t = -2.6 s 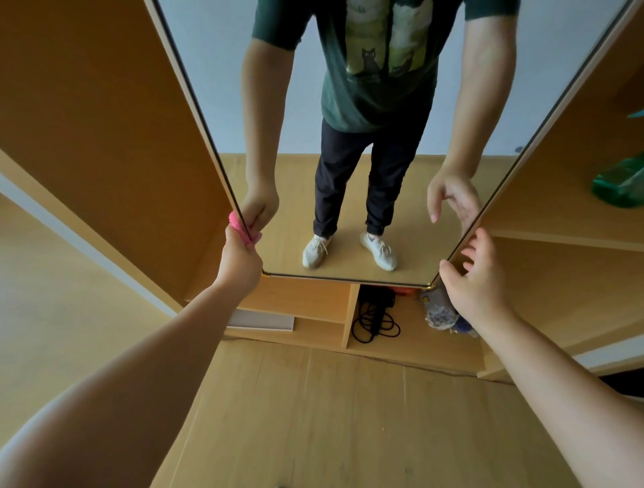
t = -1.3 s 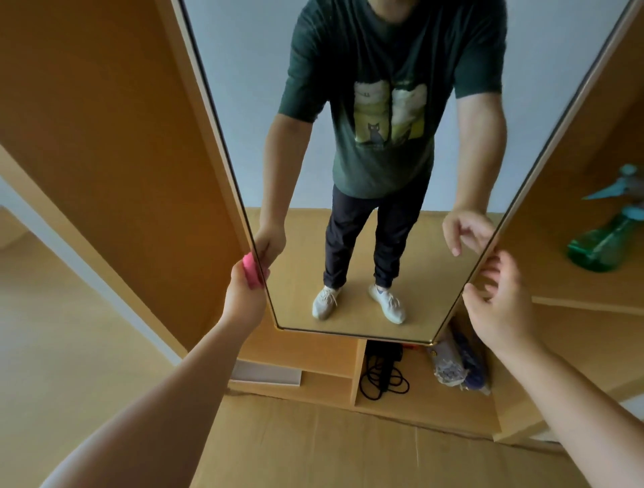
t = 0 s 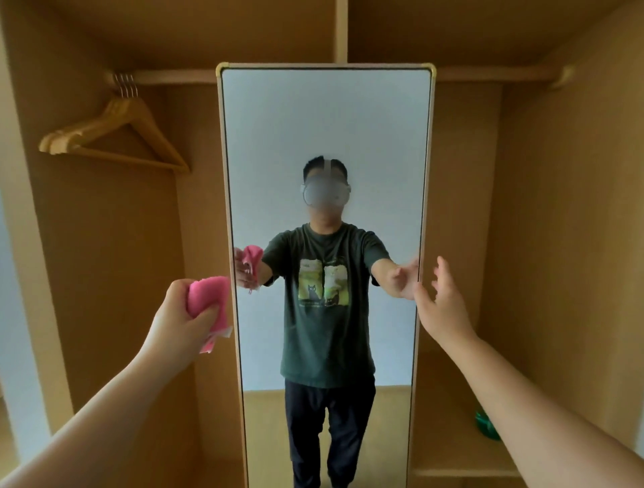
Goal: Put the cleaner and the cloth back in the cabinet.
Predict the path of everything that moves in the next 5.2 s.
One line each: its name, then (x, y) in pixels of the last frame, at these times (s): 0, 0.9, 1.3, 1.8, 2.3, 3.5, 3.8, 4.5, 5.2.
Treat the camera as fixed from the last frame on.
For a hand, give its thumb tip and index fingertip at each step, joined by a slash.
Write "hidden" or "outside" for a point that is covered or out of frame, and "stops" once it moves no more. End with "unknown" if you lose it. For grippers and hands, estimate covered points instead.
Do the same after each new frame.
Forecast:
pink cloth: (209, 306) (182, 273) (169, 277) (180, 286) (178, 289) (183, 292) (188, 292) (203, 301) (294, 339)
framed full-length mirror: (326, 282) (324, 264) (302, 266) (282, 259) (285, 259) (304, 266) (308, 267) (309, 270) (337, 374)
left hand: (216, 308)/(205, 290) (188, 276)/(184, 257) (169, 281)/(170, 265) (181, 286)/(179, 273) (182, 290)/(180, 278) (183, 294)/(184, 282) (188, 295)/(187, 283) (203, 302)/(204, 289) (296, 342)/(297, 325)
right hand: (416, 278)/(437, 253) (405, 278)/(430, 260) (387, 293)/(415, 272) (361, 313)/(373, 277) (313, 312)/(329, 286) (298, 291)/(322, 254) (299, 286)/(323, 250) (298, 288)/(318, 248) (358, 333)/(364, 302)

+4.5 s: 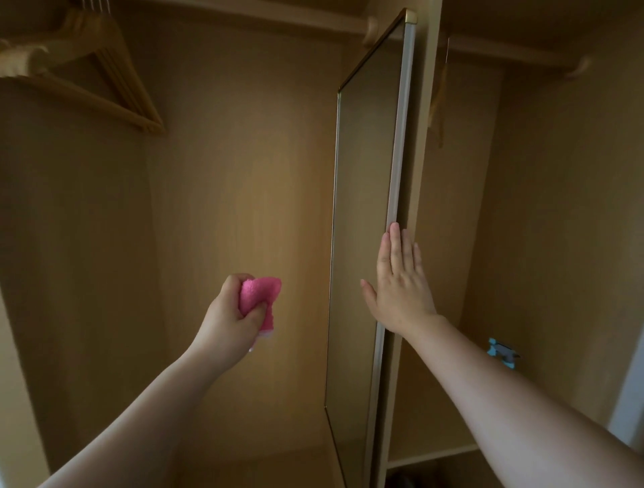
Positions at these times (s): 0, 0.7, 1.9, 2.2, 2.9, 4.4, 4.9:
pink cloth: (261, 301) (394, 342) (488, 364) (486, 364) (494, 384) outside outside
green spray bottle: (505, 356) (505, 356) (505, 356) (515, 372) (529, 388) outside outside
framed full-length mirror: (363, 257) (407, 371) stops
left hand: (260, 302)/(261, 286) (394, 344)/(398, 325) (489, 369)/(482, 353) (490, 368)/(481, 355) (498, 389)/(486, 373) outside outside
right hand: (362, 278)/(390, 232) (459, 328)/(454, 292) (532, 357)/(527, 336) (511, 356)/(508, 336) (523, 369)/(512, 355) outside outside

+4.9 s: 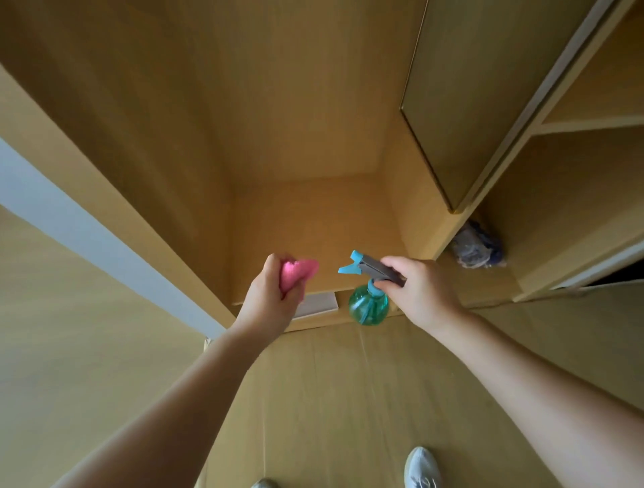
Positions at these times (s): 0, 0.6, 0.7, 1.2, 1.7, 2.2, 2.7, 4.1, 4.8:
pink cloth: (297, 274) (315, 333) (317, 331) (328, 318) (326, 315) (317, 319) (316, 323) (295, 320) (297, 305)
green spray bottle: (369, 294) (356, 338) (358, 334) (365, 309) (362, 302) (362, 293) stops
left hand: (296, 283)/(296, 267) (317, 337)/(313, 327) (319, 335)/(316, 324) (329, 320)/(327, 312) (327, 318)/(325, 310) (318, 322)/(315, 312) (319, 327)/(314, 317) (284, 312)/(288, 320) (276, 312)/(280, 305)
right hand: (378, 282)/(379, 275) (361, 332)/(362, 328) (362, 327)/(362, 323) (368, 301)/(366, 296) (369, 309)/(376, 297) (355, 315)/(363, 296) (320, 328)/(315, 322) (304, 312)/(302, 303) (313, 305)/(312, 298)

